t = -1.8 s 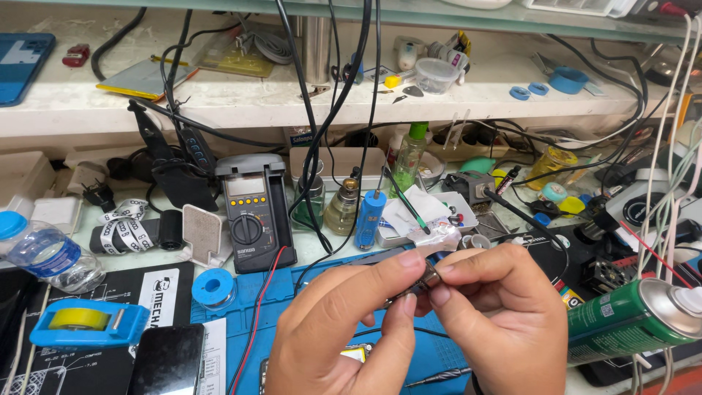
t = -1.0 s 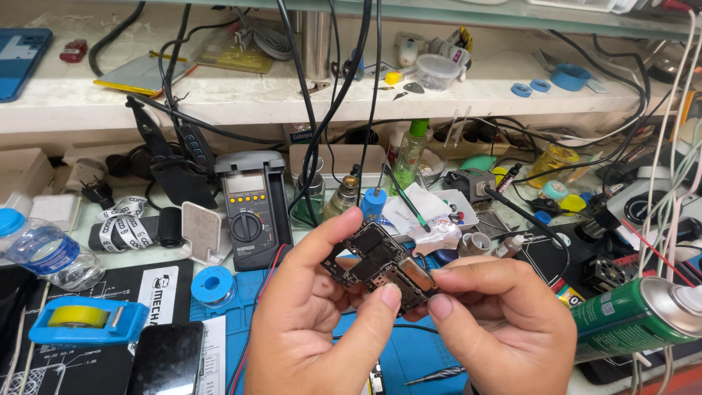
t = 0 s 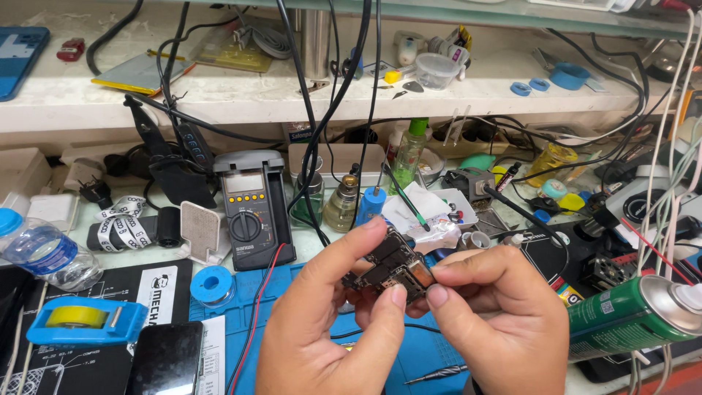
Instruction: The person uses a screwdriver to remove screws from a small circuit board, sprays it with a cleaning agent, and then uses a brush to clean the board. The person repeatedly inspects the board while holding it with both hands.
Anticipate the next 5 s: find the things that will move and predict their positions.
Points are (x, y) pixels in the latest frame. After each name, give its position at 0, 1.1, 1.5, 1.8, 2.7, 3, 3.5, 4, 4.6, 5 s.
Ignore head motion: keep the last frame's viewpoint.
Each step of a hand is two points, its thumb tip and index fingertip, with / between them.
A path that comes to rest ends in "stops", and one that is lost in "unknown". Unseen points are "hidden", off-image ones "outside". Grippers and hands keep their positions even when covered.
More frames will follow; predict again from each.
small black circuit board: (391, 269) (383, 265) (385, 265) (390, 271) (388, 268) (388, 271) (407, 274) (380, 266) (383, 266) (389, 269)
left hand: (398, 300)/(374, 230) (394, 296)/(363, 215) (392, 297)/(360, 214) (399, 301)/(368, 225) (393, 297)/(370, 236) (394, 296)/(367, 236) (404, 292)/(390, 254) (390, 295)/(356, 221) (393, 297)/(358, 218) (397, 300)/(371, 228)

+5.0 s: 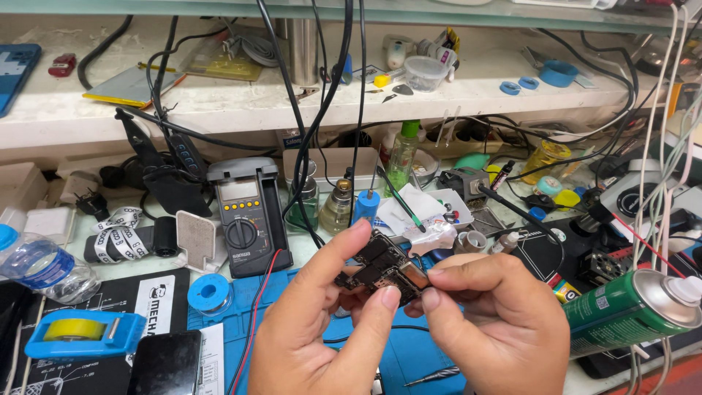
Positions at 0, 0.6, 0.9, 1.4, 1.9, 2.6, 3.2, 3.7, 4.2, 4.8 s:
small black circuit board: (383, 270) (397, 274) (371, 265) (374, 265) (390, 272) (398, 276) (388, 267) (382, 277) (397, 291) (399, 295)
left hand: (391, 300)/(364, 230) (396, 299)/(381, 244) (383, 294)/(344, 218) (382, 294)/(347, 212) (393, 302)/(371, 235) (397, 302)/(380, 243) (394, 294)/(357, 223) (392, 292)/(330, 247) (412, 304)/(348, 284) (412, 306)/(352, 288)
right hand: (431, 297)/(446, 280) (432, 292)/(449, 279) (431, 299)/(441, 279) (432, 301)/(446, 281) (430, 297)/(448, 282) (434, 294)/(451, 282) (442, 304)/(455, 285) (444, 303)/(475, 275) (444, 286)/(473, 271) (444, 286)/(470, 268)

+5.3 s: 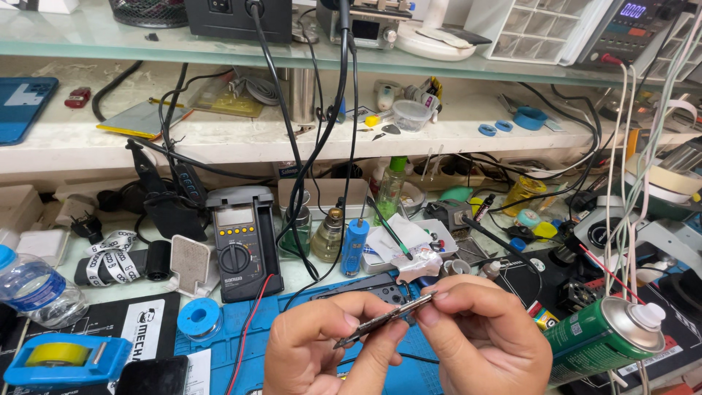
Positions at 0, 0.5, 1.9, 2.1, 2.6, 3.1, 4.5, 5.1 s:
small black circuit board: (385, 319) (376, 313) (369, 297) (369, 298) (378, 299) (386, 303) (381, 296) (378, 293)
left hand: (397, 329)/(340, 312) (388, 332)/(337, 281) (372, 323)/(339, 257) (373, 323)/(339, 255) (382, 324)/(352, 263) (387, 323)/(363, 279) (383, 323)/(355, 261) (382, 318)/(353, 258)
right hand: (427, 313)/(450, 298) (416, 326)/(439, 306) (428, 325)/(434, 300) (429, 325)/(433, 300) (429, 318)/(434, 299) stops

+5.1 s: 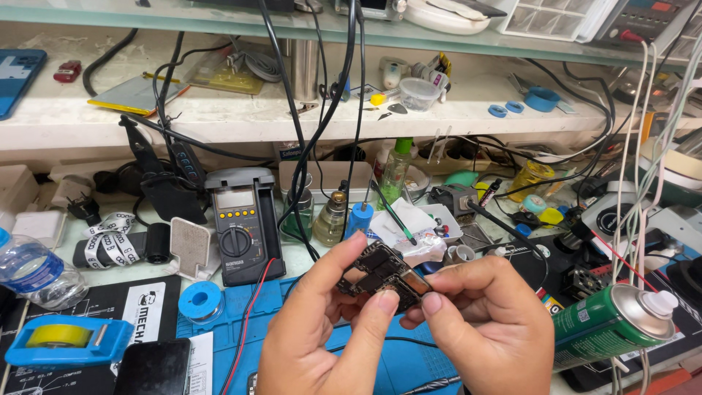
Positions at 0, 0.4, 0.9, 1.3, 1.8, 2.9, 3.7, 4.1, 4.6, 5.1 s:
left hand: (387, 302)/(357, 240) (389, 305)/(369, 252) (375, 298)/(342, 226) (382, 300)/(346, 229) (389, 306)/(358, 241) (381, 299)/(346, 235) (386, 305)/(353, 240) (384, 300)/(349, 234) (383, 298)/(356, 238) (378, 294)/(342, 227)

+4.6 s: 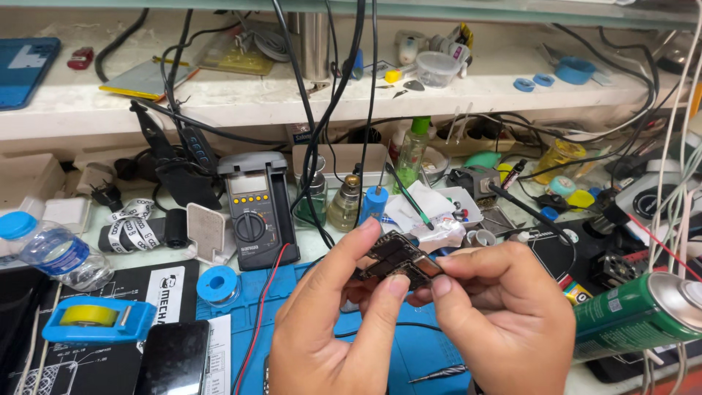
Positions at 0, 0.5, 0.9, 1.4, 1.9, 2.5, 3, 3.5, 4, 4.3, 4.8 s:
small black circuit board: (397, 261) (385, 259) (380, 257) (385, 266) (390, 265) (373, 259) (376, 267) (394, 273) (383, 269) stops
left hand: (397, 286)/(368, 224) (391, 282)/(353, 212) (387, 284)/(345, 209) (383, 293)/(351, 226) (388, 293)/(361, 230) (378, 287)/(334, 209) (378, 294)/(338, 214) (394, 302)/(361, 234) (389, 297)/(347, 216) (397, 304)/(358, 231) (394, 300)/(350, 222)
right hand: (439, 281)/(452, 269) (435, 289)/(449, 270) (432, 291)/(448, 271) (428, 293)/(444, 278) (431, 286)/(445, 272) (431, 299)/(439, 277) (434, 306)/(446, 285) (435, 295)/(449, 281) (443, 303)/(456, 284) stops

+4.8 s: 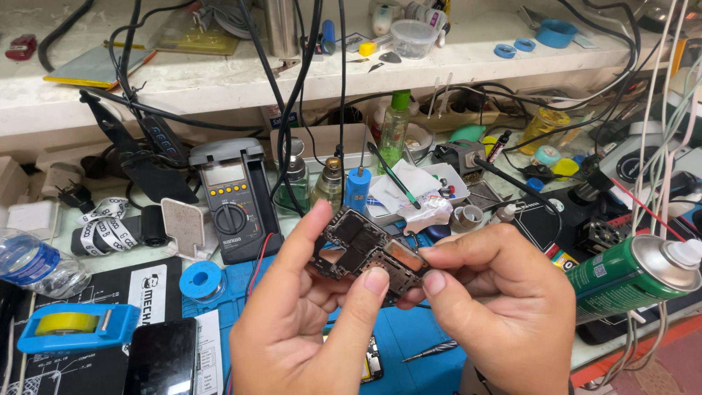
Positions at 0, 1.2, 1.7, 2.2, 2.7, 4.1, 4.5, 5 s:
small black circuit board: (369, 253) (350, 265) outside outside outside outside outside outside
thin green-handled brush: (395, 177) (395, 177) (395, 177) (395, 177) (395, 177) (395, 177) (397, 164) (381, 158)
left hand: (378, 281)/(328, 204) (371, 293)/(301, 229) outside outside outside outside outside outside
right hand: (431, 278)/(440, 260) (441, 288)/(443, 250) (438, 366)/(432, 348) (452, 342)/(450, 326) (417, 384)/(416, 369) (405, 184)/(413, 179) (403, 172)/(400, 162) (397, 170)/(385, 154)

